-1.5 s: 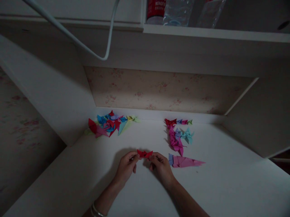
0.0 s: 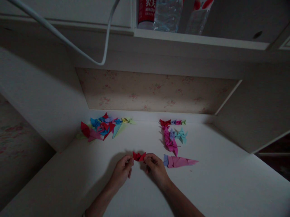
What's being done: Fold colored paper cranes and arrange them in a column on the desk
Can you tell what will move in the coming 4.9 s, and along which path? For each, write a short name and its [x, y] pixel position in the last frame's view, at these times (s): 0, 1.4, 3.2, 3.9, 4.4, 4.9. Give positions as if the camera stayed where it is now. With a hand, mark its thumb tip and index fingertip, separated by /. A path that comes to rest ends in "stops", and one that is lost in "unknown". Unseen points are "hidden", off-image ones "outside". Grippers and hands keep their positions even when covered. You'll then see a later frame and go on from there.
red paper crane: [139, 157] [145, 165] [169, 124] stops
blue paper crane: [105, 127] [105, 127] [105, 127] [105, 127] [105, 127] [113, 125]
left hand: [135, 158]/[135, 163] [141, 164]/[141, 171] unknown
right hand: [145, 157]/[144, 160] [153, 167]/[151, 172] [178, 123]/[175, 123] [159, 166]/[156, 170] [156, 174]/[153, 178] [157, 176]/[153, 179]

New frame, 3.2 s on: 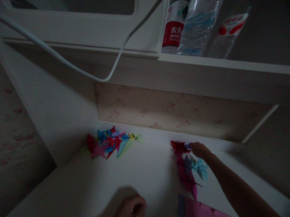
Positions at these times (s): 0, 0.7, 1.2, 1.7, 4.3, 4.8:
blue paper crane: [110, 143] [110, 143] [110, 143] [119, 142] [187, 154] [187, 154]
right hand: [195, 148]/[190, 148] [173, 215]/outside outside outside unknown

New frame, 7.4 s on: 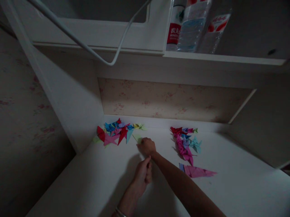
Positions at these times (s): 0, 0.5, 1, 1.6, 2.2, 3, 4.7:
light green folded paper triangle: [138, 139] [143, 144] [149, 159] [151, 161] [151, 163] [153, 164] [200, 173]
left hand: [151, 156]/[149, 166] [151, 155]/[151, 162] [158, 160]/[158, 160] [161, 163]/[159, 175] [162, 166]/[159, 176] [163, 167]/[159, 177] [164, 170]/[163, 173]
right hand: [138, 144]/[141, 143] [153, 151]/[149, 146] [161, 171]/[157, 165] [165, 164]/[162, 168] [165, 165]/[161, 168] [165, 165]/[161, 167] [208, 169]/[209, 174]

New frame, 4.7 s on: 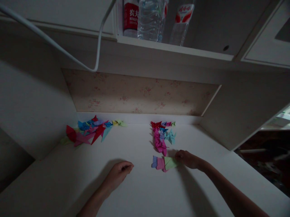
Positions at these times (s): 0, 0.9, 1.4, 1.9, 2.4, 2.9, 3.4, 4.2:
right hand: [177, 159]/[178, 163] [177, 158]/[176, 160] [176, 157]/[175, 156] [172, 172]/[167, 158] [171, 169]/[167, 157] [174, 169]/[168, 157] [174, 170]/[166, 157] [175, 170]/[169, 156]

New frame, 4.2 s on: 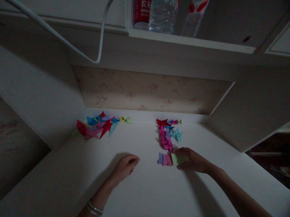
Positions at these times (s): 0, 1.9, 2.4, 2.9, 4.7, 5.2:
red folded paper piece: hidden hidden [137, 143] [149, 158] [188, 121] [187, 121]
right hand: [181, 167]/[175, 153] [138, 172]/[137, 177] [147, 161]/[144, 161] [156, 156]/[153, 158] unknown

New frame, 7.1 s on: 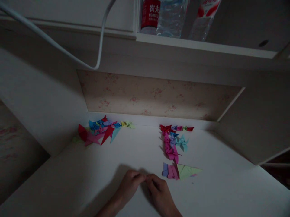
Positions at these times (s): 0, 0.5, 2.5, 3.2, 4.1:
light green paper crane: [130, 125] [130, 125] [150, 166] [148, 169] [146, 171]
left hand: [143, 176]/[139, 183] [144, 176]/[139, 183] [144, 167]/[144, 170] [145, 171]/[145, 175] [145, 175]/[149, 172]
right hand: [146, 177]/[142, 183] [146, 178]/[143, 185] [152, 169]/[151, 162] [150, 170]/[150, 165] [146, 178]/[146, 168]

